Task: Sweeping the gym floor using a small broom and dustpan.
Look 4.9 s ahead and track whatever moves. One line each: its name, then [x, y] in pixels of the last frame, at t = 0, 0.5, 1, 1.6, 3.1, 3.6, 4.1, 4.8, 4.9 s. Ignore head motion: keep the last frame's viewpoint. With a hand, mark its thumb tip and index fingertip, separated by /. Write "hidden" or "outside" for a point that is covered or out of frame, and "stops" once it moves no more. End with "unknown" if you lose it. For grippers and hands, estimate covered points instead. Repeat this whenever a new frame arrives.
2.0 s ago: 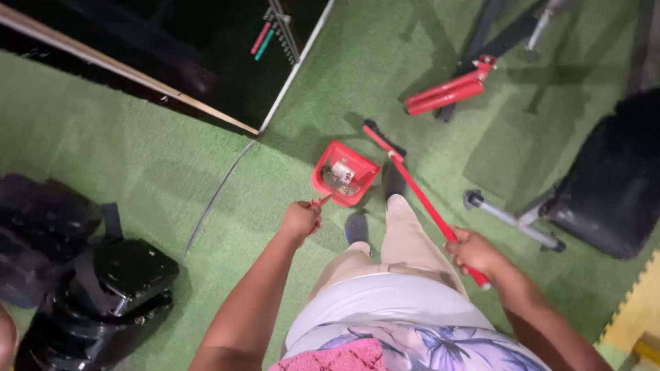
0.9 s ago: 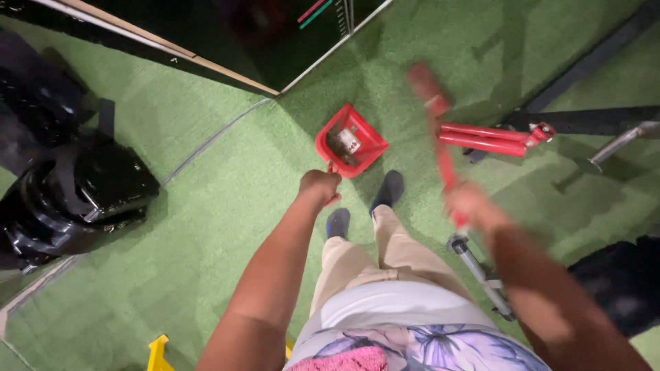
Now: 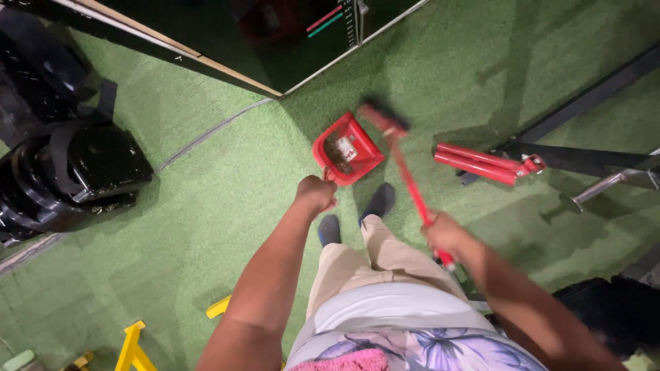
red long-handled dustpan: [348, 150] [335, 134] [327, 113] [330, 111] [449, 63] [471, 40] [467, 41] [517, 10] [519, 7]
small red broom with black bristles: [410, 185] [496, 104] [378, 166] [450, 115] [544, 143] [527, 113] [540, 107] [600, 74] [638, 61]
left hand: [333, 185]/[331, 199] [302, 169]/[299, 183] [317, 151]/[317, 165] [321, 140]/[320, 159] [389, 108]/[386, 115] [437, 106]/[427, 98] [434, 77]/[428, 91] [483, 44]/[475, 61] [482, 47]/[473, 63]
right hand: [423, 230]/[419, 218] [510, 151]/[510, 149] [407, 198]/[406, 194] [458, 164]/[459, 169] [539, 194]/[538, 189] [501, 158]/[501, 160] [527, 164]/[526, 160] [589, 135]/[581, 133] [629, 119]/[631, 113]

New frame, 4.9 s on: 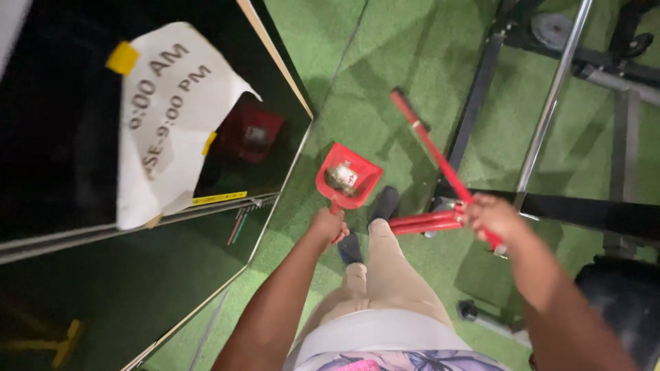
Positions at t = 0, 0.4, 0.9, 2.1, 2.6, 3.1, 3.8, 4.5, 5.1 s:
red long-handled dustpan: [348, 176] [349, 163] [347, 162] [350, 158] [346, 156] [347, 142] [343, 112] [341, 106] [350, 109]
small red broom with black bristles: [444, 168] [409, 182] [440, 136] [429, 190] [403, 179] [447, 111] [419, 120] [392, 128] [425, 122]
left hand: [343, 213]/[345, 227] [348, 197]/[350, 207] [346, 197]/[348, 204] [346, 197]/[347, 202] [338, 197]/[340, 202] [330, 185]/[332, 190] [341, 142]/[344, 152] [344, 140]/[348, 147] [353, 145]/[354, 151]
right hand: [469, 210]/[468, 200] [435, 216]/[437, 219] [460, 174]/[455, 171] [466, 223]/[457, 219] [417, 218]/[414, 215] [468, 155]/[465, 152] [454, 141]/[446, 139] [422, 160]/[412, 150] [436, 156]/[433, 154]

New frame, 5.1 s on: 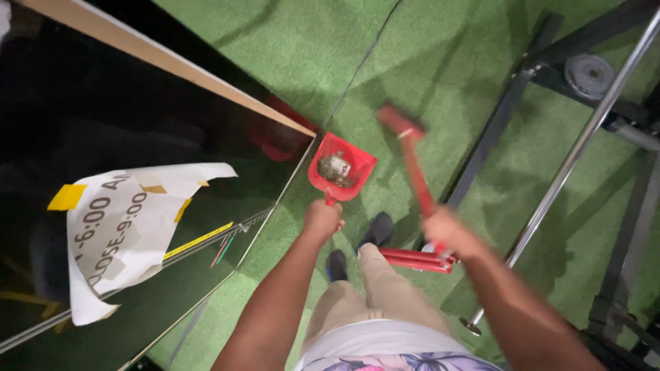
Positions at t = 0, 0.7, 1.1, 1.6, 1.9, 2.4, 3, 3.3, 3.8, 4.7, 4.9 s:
red long-handled dustpan: [341, 167] [386, 140] [382, 113] [374, 96] [375, 89] [375, 82] [376, 70] [374, 69] [386, 46] [388, 41] [390, 39]
small red broom with black bristles: [420, 184] [459, 172] [509, 157] [429, 150] [490, 116] [427, 131] [490, 48] [456, 95] outside outside [477, 55]
left hand: [338, 206]/[339, 212] [368, 177]/[367, 174] [373, 141]/[372, 136] [372, 128]/[361, 112] [372, 121]/[365, 110] [374, 117]/[361, 103] [376, 105]/[372, 104] [375, 102]/[369, 98] [375, 85]/[370, 83] [398, 74]/[385, 71] [398, 72]/[385, 69]
right hand: [424, 224]/[422, 219] [468, 225]/[467, 207] [513, 193]/[514, 194] [443, 189]/[438, 184] [496, 165]/[494, 152] [461, 168]/[454, 160] [496, 98]/[496, 99] [503, 118]/[492, 119] [556, 15]/[556, 20] [551, 39]/[552, 39] [498, 95]/[490, 94]

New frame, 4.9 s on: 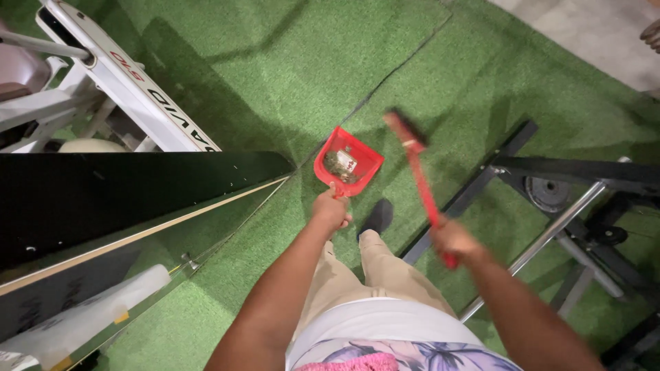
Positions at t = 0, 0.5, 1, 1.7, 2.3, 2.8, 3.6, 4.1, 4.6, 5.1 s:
red long-handled dustpan: [346, 163] [350, 171] [375, 132] [378, 101] [377, 95] [376, 109] [327, 89] [259, 74] [206, 56] [188, 34]
small red broom with black bristles: [424, 188] [428, 199] [469, 173] [510, 113] [500, 97] [439, 147] [399, 71] [309, 29] [235, 20] outside
left hand: [345, 198]/[338, 184] [332, 199]/[331, 190] [346, 165]/[344, 157] [381, 127]/[384, 124] [383, 123]/[374, 117] [376, 137]/[376, 136] [313, 133]/[320, 133] [263, 98]/[267, 99] [220, 92]/[228, 88] [207, 66]/[206, 64]
right hand: [430, 231]/[427, 225] [455, 248]/[455, 228] [478, 220]/[480, 218] [501, 151]/[503, 154] [519, 152]/[513, 142] [486, 175]/[479, 174] [444, 114]/[435, 111] [345, 64]/[350, 63] [275, 36]/[280, 36] outside

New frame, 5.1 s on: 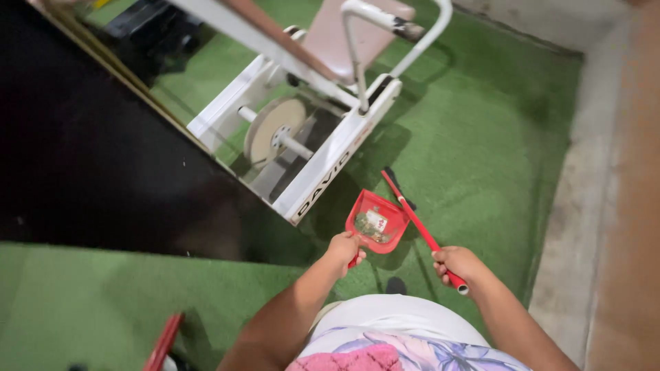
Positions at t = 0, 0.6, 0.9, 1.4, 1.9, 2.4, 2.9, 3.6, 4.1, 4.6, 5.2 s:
red long-handled dustpan: [378, 222] [369, 236] [362, 247] [370, 267] [374, 295] [370, 305] [368, 305] [365, 313] [365, 316] [373, 318] [364, 335]
small red broom with black bristles: [421, 228] [412, 224] [415, 234] [429, 246] [426, 249] [433, 202] [435, 266] [427, 290] [400, 246] [427, 264] [414, 283]
left hand: [358, 237]/[360, 235] [360, 269]/[356, 263] [362, 285]/[362, 280] [376, 301]/[368, 297] [384, 330]/[377, 326] [389, 323]/[387, 320] [383, 321]/[385, 322] [387, 322]/[382, 318] [392, 321]/[383, 320] [396, 347]/[388, 344] [374, 366]/[376, 366]
right hand: [434, 254]/[436, 258] [431, 252]/[432, 255] [436, 267]/[436, 267] [454, 260]/[459, 263] [462, 260]/[455, 256] [458, 211]/[460, 211] [485, 261]/[470, 256] [472, 290]/[458, 285] [436, 252]/[436, 255] [468, 263]/[458, 260] [446, 291]/[453, 293]

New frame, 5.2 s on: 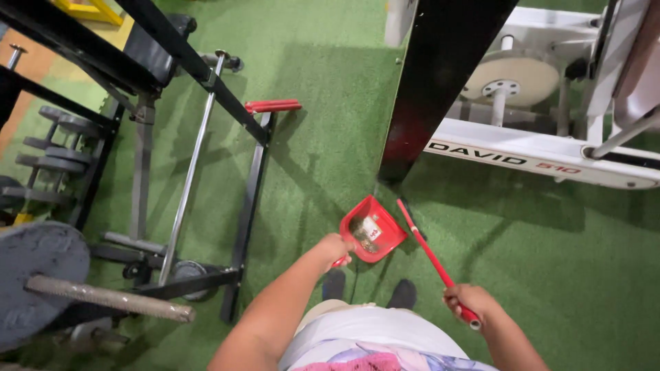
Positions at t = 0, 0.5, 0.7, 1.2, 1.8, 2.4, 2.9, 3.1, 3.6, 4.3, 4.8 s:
red long-handled dustpan: [372, 230] [326, 217] [323, 216] [319, 215] [311, 219] [300, 224] [297, 223] [296, 221] [284, 229] [280, 233] [279, 231]
small red broom with black bristles: [435, 262] [387, 256] [378, 257] [377, 260] [386, 263] [405, 246] [382, 247] [362, 229] [386, 238] [363, 244] [346, 262]
left hand: [354, 247]/[354, 249] [323, 233]/[324, 236] [313, 238]/[312, 240] [312, 233]/[309, 246] [309, 255]/[308, 262] [298, 267]/[295, 275] [298, 271]/[295, 268] [302, 258]/[302, 270] [265, 270]/[261, 276] [278, 274]/[275, 277] [269, 272]/[268, 279]
right hand: [445, 294]/[447, 302] [396, 287]/[395, 294] [383, 288]/[383, 297] [386, 291]/[384, 299] [401, 294]/[401, 300] [405, 284]/[404, 287] [401, 283]/[400, 279] [372, 268]/[373, 266] [408, 269]/[409, 263] [380, 271]/[382, 272] [370, 285]/[369, 290]

